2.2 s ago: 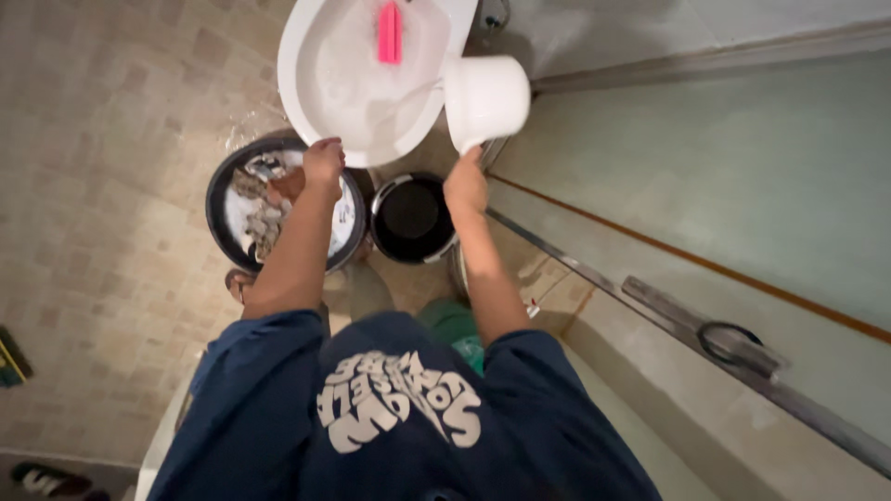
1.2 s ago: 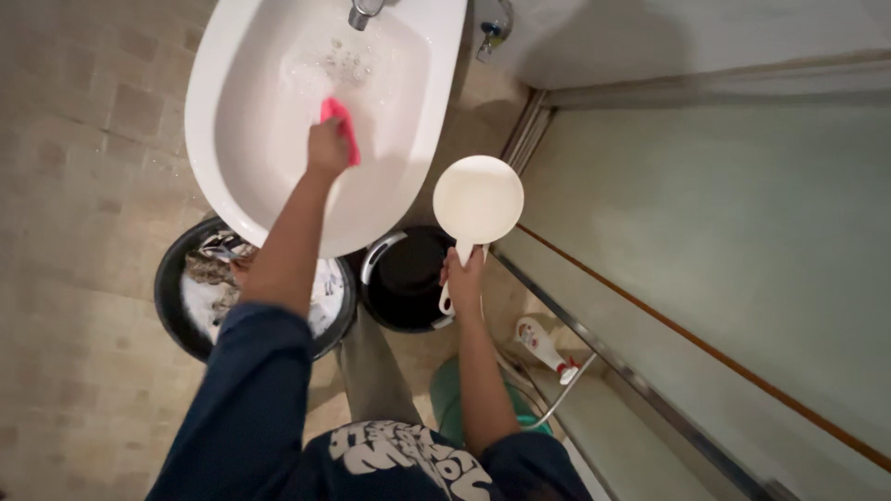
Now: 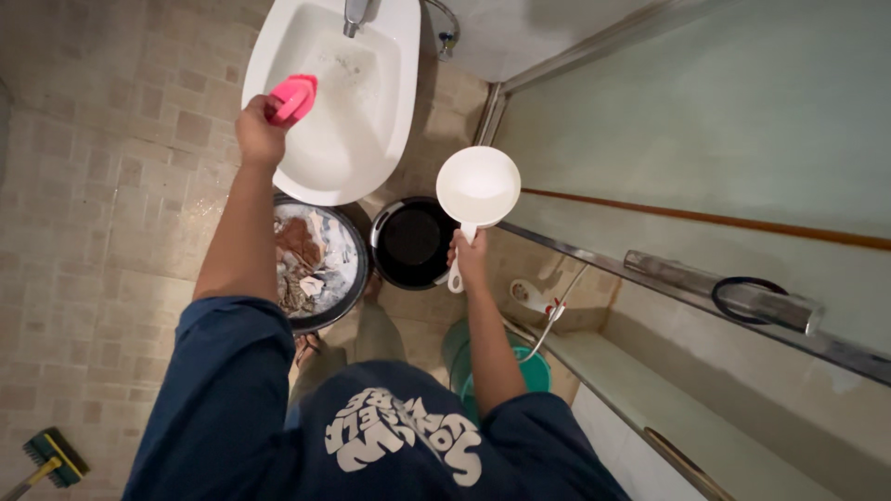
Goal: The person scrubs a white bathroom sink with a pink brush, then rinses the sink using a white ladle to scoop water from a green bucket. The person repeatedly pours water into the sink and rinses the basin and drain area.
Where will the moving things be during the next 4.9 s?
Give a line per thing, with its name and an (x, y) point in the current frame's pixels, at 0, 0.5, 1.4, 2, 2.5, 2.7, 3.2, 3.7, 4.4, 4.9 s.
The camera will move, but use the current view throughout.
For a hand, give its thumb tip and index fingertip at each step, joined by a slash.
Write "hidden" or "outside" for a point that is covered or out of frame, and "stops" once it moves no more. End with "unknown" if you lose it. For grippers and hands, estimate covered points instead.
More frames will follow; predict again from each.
white plastic ladle: (477, 191) (474, 174) (203, 266) (257, 266) (161, 95) (168, 106) (210, 103) outside outside outside
pink scrub brush: (292, 100) (235, 76) outside outside outside outside outside outside stops
left hand: (282, 122)/(283, 108) (259, 104)/(244, 87) outside outside outside outside unknown
right hand: (457, 230)/(463, 227) (451, 216)/(456, 215) (173, 322)/(182, 320) (215, 316)/(224, 301) (97, 150)/(125, 142) (108, 152)/(137, 146) (150, 142)/(174, 133) (204, 75)/(202, 62) (338, 104)/(346, 91) (344, 95)/(354, 79)

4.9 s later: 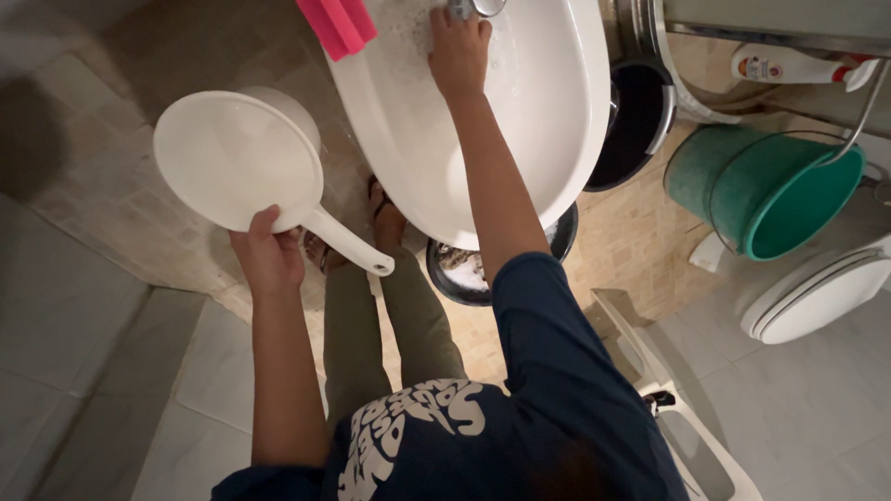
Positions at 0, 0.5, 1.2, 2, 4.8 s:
left hand: (274, 208)/(251, 184) (275, 210)/(254, 187) (277, 204)/(254, 180) (284, 196)/(269, 172) (275, 197)/(257, 175)
right hand: (441, 48)/(439, 13) (451, 43)/(460, 24) (444, 37)/(431, 29) (435, 93)/(428, 59) (456, 25)/(455, 32)

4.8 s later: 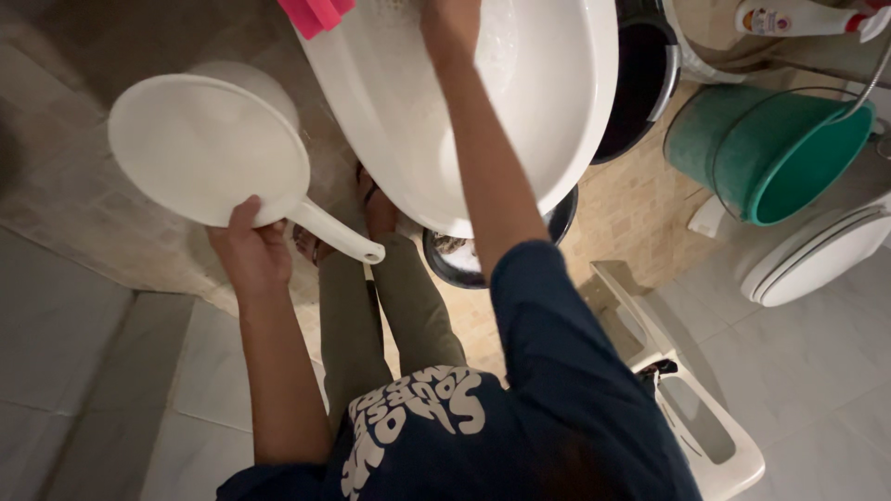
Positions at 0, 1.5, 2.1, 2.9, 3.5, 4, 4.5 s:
white plastic ladle: (213, 153) (252, 207) (195, 265) outside outside (742, 493) outside
left hand: (254, 197)/(231, 172) (278, 261)/(241, 221) (241, 317)/(224, 288) outside outside outside/(780, 491) (857, 382)/(866, 372)
right hand: outside (406, 172)/(401, 126) (378, 332)/(395, 279) outside outside outside (856, 451)/(842, 441)

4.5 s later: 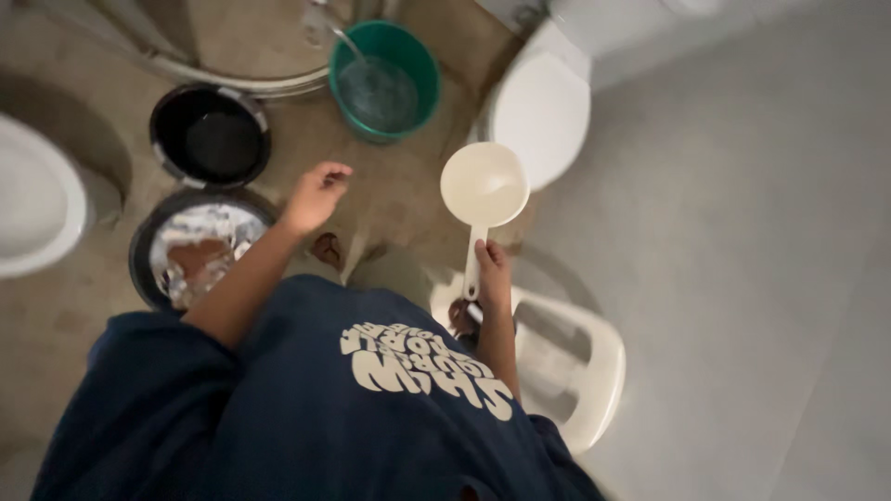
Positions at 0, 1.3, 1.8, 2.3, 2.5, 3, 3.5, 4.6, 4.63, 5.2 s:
white plastic ladle: (484, 188) (385, 81) (379, 93) (384, 57) (349, 52) (142, 303) outside outside outside outside
left hand: (342, 185)/(347, 173) (358, 126)/(353, 122) (352, 126)/(349, 123) (304, 163)/(295, 156) (250, 248)/(237, 241) outside outside outside outside outside
right hand: (480, 242)/(472, 242) (373, 103)/(383, 102) (393, 106)/(394, 110) (430, 97)/(422, 91) (411, 96)/(399, 89) (252, 312)/(244, 306) (77, 487)/(68, 481) outside outside outside

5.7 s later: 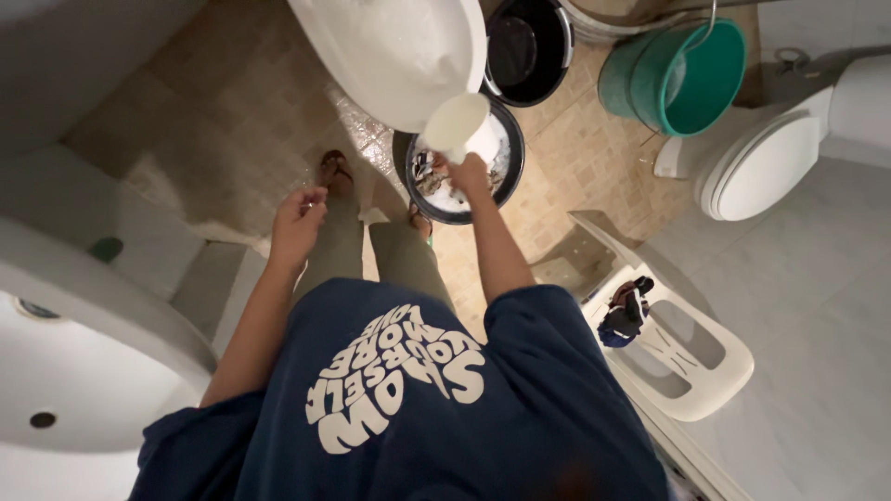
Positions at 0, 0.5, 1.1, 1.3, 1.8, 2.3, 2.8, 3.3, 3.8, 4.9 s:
white plastic ladle: (458, 125) outside outside outside outside outside outside outside (198, 38) (213, 14)
left hand: (323, 207)/(324, 191) (310, 202)/(312, 188) (325, 136)/(330, 127) (366, 69)/(366, 67) outside outside outside (248, 27)/(228, 20) (233, 78)/(235, 66) (256, 44)/(261, 28)
right hand: (444, 163)/(459, 171) (478, 50)/(490, 44) (448, 20)/(458, 4) (479, 81)/(495, 38) (508, 104)/(517, 76) (472, 37)/(467, 28) outside (470, 45)/(473, 15) (423, 51)/(430, 51) outside

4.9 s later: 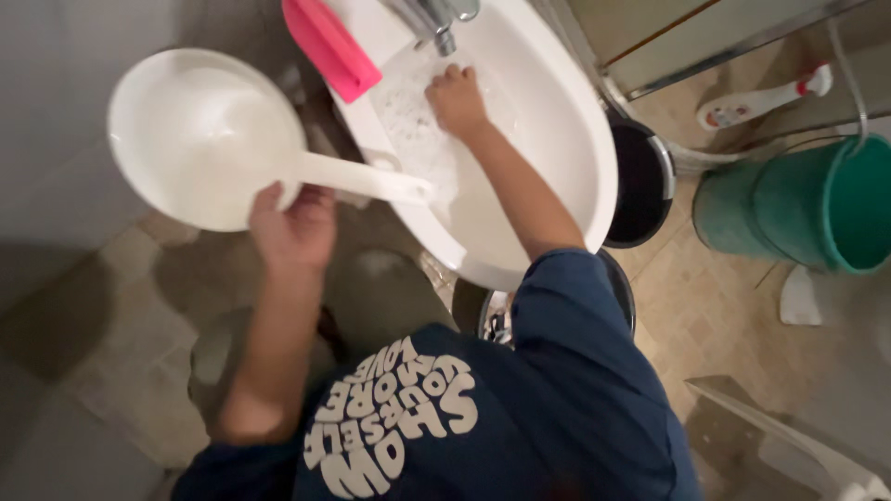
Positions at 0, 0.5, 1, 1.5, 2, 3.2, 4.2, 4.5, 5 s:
white plastic ladle: (213, 142) (171, 72) (171, 61) (172, 62) (169, 66) (161, 69) (165, 71) (161, 65) (170, 59)
left hand: (276, 182)/(287, 161) (261, 120)/(271, 95) (256, 109)/(274, 85) (259, 107)/(275, 85) (258, 111)/(271, 87) (249, 109)/(263, 89) (251, 110)/(266, 89) (251, 106)/(266, 85) (257, 105)/(273, 82)

